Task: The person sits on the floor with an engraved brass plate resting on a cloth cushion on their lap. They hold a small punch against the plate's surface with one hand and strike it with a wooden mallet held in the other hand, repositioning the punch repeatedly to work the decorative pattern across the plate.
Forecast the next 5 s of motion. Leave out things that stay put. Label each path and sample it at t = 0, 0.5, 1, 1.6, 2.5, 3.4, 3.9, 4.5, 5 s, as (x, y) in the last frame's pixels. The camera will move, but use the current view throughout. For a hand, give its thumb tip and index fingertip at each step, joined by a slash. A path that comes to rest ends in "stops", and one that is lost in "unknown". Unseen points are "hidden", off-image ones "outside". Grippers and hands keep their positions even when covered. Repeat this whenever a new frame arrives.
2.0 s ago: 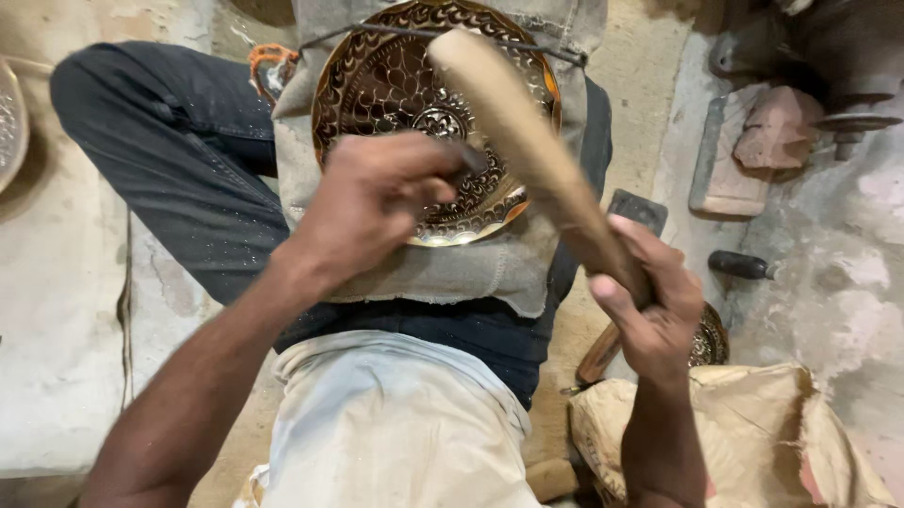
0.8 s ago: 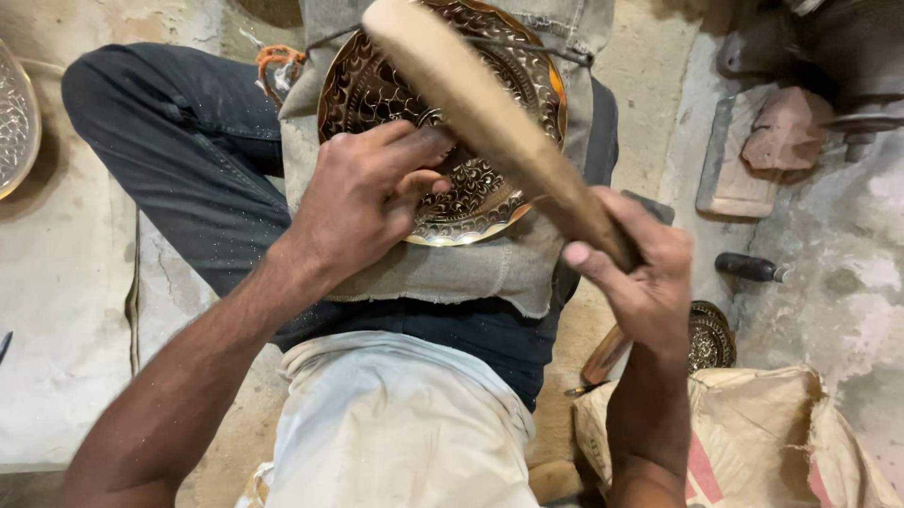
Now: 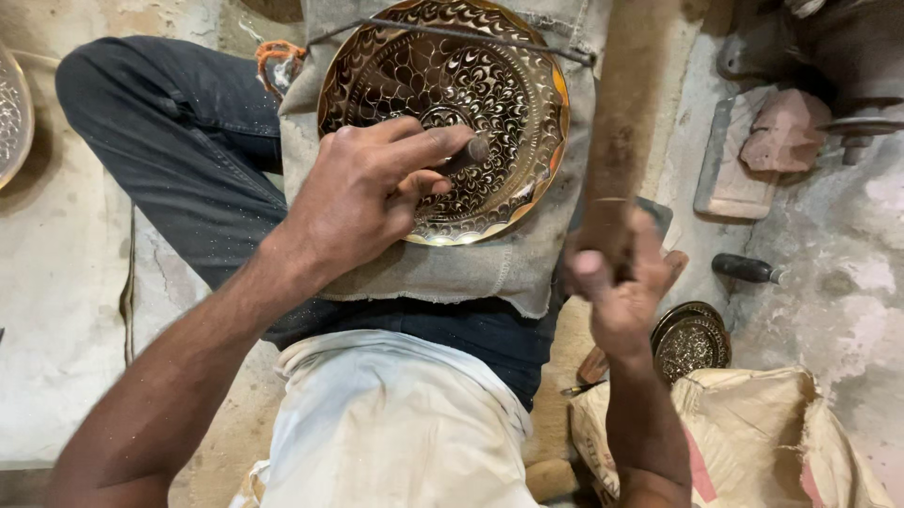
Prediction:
wooden mallet stick: (621, 120) (509, 152) (550, 122) (675, 150) (618, 303) (652, 290) (574, 264) (566, 257) (552, 254)
small steel punch: (468, 154) (453, 149) (464, 148) (484, 154) (498, 206) (506, 185) stops
left hand: (438, 183)/(466, 130) (431, 177)/(469, 137) (439, 169)/(471, 127) (460, 172)/(506, 147) (458, 200)/(512, 191) (470, 198)/(521, 170) (471, 197)/(523, 171) (469, 200)/(522, 171) (467, 199)/(518, 178)
right hand: (603, 256)/(608, 209) (552, 271)/(568, 219) (589, 248)/(604, 196) (591, 295)/(605, 258) (504, 338)/(506, 319) (512, 333)/(514, 317) (530, 339)/(532, 315) (521, 340)/(523, 318) (495, 340)/(501, 321)

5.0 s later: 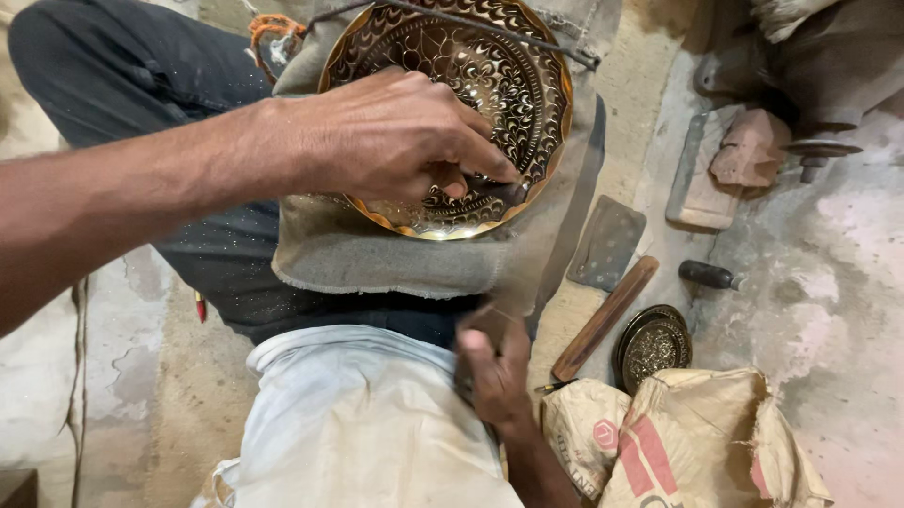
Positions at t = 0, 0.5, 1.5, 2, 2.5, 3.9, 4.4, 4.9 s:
wooden mallet stick: (534, 254) (580, 278) (524, 234) (553, 262) (604, 304) (531, 241) (561, 58) (539, 71)
small steel punch: (497, 186) (478, 174) (486, 188) (486, 191) (484, 189) (486, 172) (285, 91) (429, 165)
left hand: (458, 195)/(509, 177) (448, 194)/(507, 170) (448, 189)/(503, 175) (448, 191)/(501, 178) (448, 192)/(503, 181) (433, 168)/(499, 153) (325, 136)/(306, 71) (434, 195)/(435, 145)
right hand: (475, 337)/(481, 319) (512, 339)/(507, 308) (494, 325)/(490, 301) (490, 343)/(493, 313) (491, 344)/(490, 317) (499, 339)/(501, 313) (540, 124)/(570, 92) (556, 176)/(597, 108)

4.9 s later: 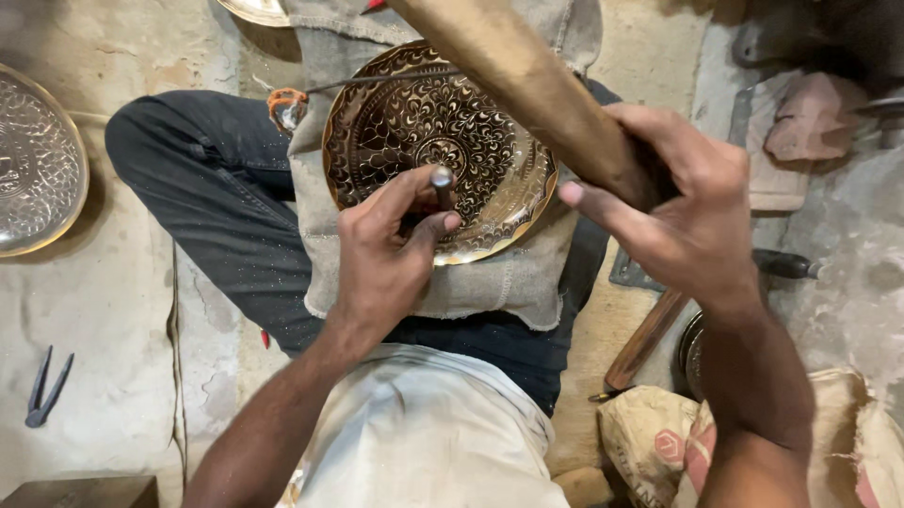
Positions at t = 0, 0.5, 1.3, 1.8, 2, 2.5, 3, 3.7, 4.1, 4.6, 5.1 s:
wooden mallet stick: (530, 87) (496, 89) (465, 129) (480, 91) (481, 92) (472, 157) (520, 88) (547, 129) (567, 129) (522, 165) (521, 122)
small steel punch: (444, 189) (437, 191) (430, 190) (433, 190) (435, 189) (434, 197) (433, 184) (455, 188) (458, 187) (458, 187) (419, 182)
left hand: (452, 216)/(446, 170) (439, 216)/(438, 170) (434, 216)/(436, 182) (425, 219)/(431, 160) (431, 220)/(433, 165) (428, 212)/(439, 182) (440, 213)/(445, 165) (446, 221)/(462, 171) (445, 218)/(458, 170) (443, 213)/(460, 181) (415, 212)/(418, 151)
right hand: (561, 186)/(594, 114) (568, 187)/(571, 95) (576, 207)/(565, 129) (596, 197)/(587, 121) (596, 189)/(586, 115) (588, 215)/(561, 156) (607, 200)/(624, 114) (591, 252)/(624, 195) (601, 226)/(627, 154) (586, 268)/(601, 212) (594, 232)/(622, 166)

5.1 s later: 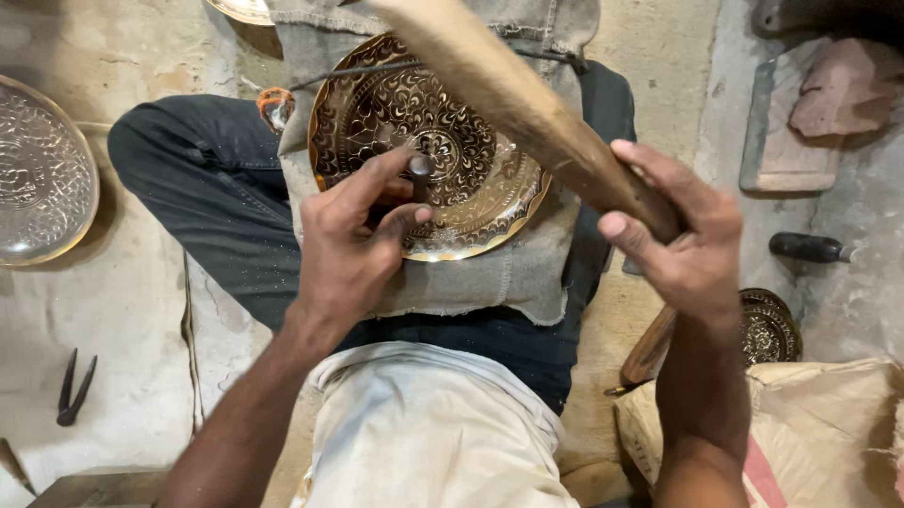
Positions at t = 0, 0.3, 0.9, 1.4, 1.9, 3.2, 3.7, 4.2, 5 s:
wooden mallet stick: (523, 110) (443, 146) (465, 73) (434, 146) (440, 121) (426, 150) (431, 82) (439, 159) (516, 82)
small steel punch: (420, 176) (420, 189) (405, 177) (403, 190) (401, 181) (399, 195) (394, 184) (402, 198) (416, 173)
left hand: (417, 207)/(417, 145) (417, 205)/(411, 157) (404, 201)/(398, 156) (401, 199)/(401, 167) (401, 201)/(401, 171) (406, 202)/(389, 168) (400, 205)/(389, 164) (398, 208)/(403, 186) (417, 194)/(411, 144)
right hand: (602, 221)/(630, 151) (559, 224)/(548, 150) (546, 170)/(535, 75) (555, 206)/(524, 149) (555, 188)/(533, 127) (544, 208)/(514, 145) (562, 176)/(549, 95) (561, 220)/(536, 165) (565, 173)/(594, 67)

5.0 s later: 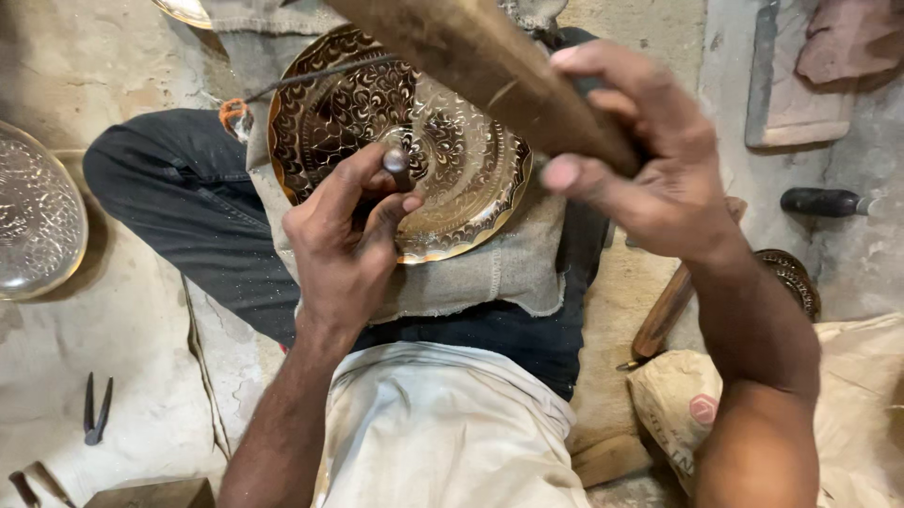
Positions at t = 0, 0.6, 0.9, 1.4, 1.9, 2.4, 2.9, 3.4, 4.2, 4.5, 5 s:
wooden mallet stick: (487, 68) (432, 83) (440, 83) (434, 137) (445, 128) (538, 70) (594, 63) (587, 195) (709, 97) (534, 144) (603, 118)
small steel punch: (398, 171) (397, 173) (398, 173) (401, 182) (402, 175) (294, 138) (484, 185) (491, 203) (486, 184) (479, 183) (489, 182)
left hand: (402, 191)/(389, 141) (390, 196)/(393, 161) (384, 197)/(395, 171) (401, 192)/(400, 150) (393, 193)/(393, 148) (342, 176)/(299, 125) (452, 210)/(499, 174) (464, 222)/(506, 182) (465, 206)/(488, 159) (449, 201)/(488, 159) (446, 200)/(487, 163)
right hand: (548, 160)/(569, 42) (556, 193)/(554, 110) (556, 201)/(562, 111) (551, 213)/(537, 135) (570, 201)/(556, 130) (504, 163)/(546, 119) (565, 177)/(616, 134) (605, 243)/(621, 221) (662, 249)/(702, 175) (590, 252)/(608, 182) (642, 230)/(663, 163)

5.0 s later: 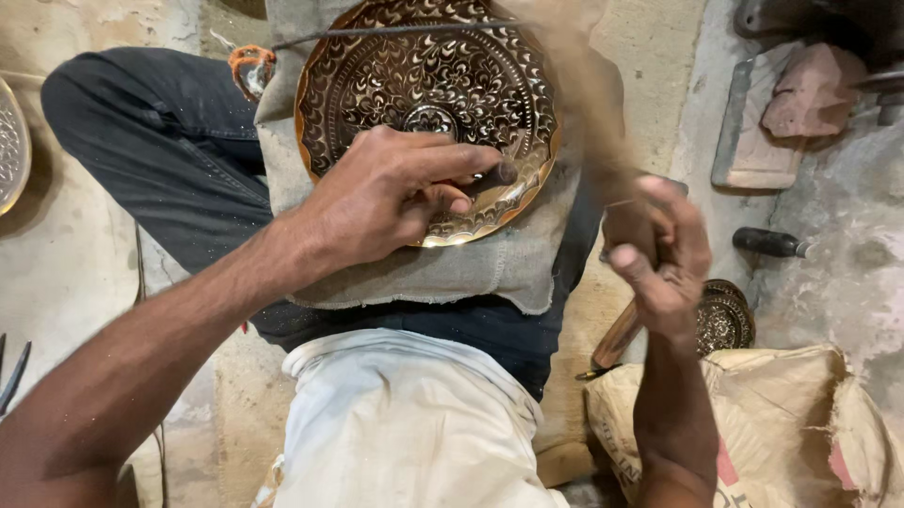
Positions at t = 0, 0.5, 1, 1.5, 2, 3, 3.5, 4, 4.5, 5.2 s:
wooden mallet stick: (600, 134) (645, 128) (603, 127) (537, 142) (623, 129) (506, 130) (731, 109) (490, 121) (557, 108) (613, 120)
small steel punch: (490, 178) (491, 183) (494, 171) (481, 166) (473, 159) (464, 163) (471, 151) (456, 161) (464, 148) (463, 146)
left hand: (444, 190)/(491, 159) (438, 190)/(495, 156) (467, 189)/(497, 148) (463, 192)/(486, 152) (454, 179)/(476, 143) (449, 174)/(474, 147) (453, 172)/(472, 130) (448, 167)/(470, 127) (447, 164)/(463, 135) (444, 166)/(461, 131)
right hand: (624, 245)/(649, 184) (620, 243)/(666, 175) (612, 248)/(663, 184) (592, 261)/(628, 203) (646, 223)/(688, 139) (583, 247)/(598, 178) (699, 222)/(766, 151) (586, 234)/(598, 163) (610, 225)/(639, 161) (621, 209)/(650, 129)

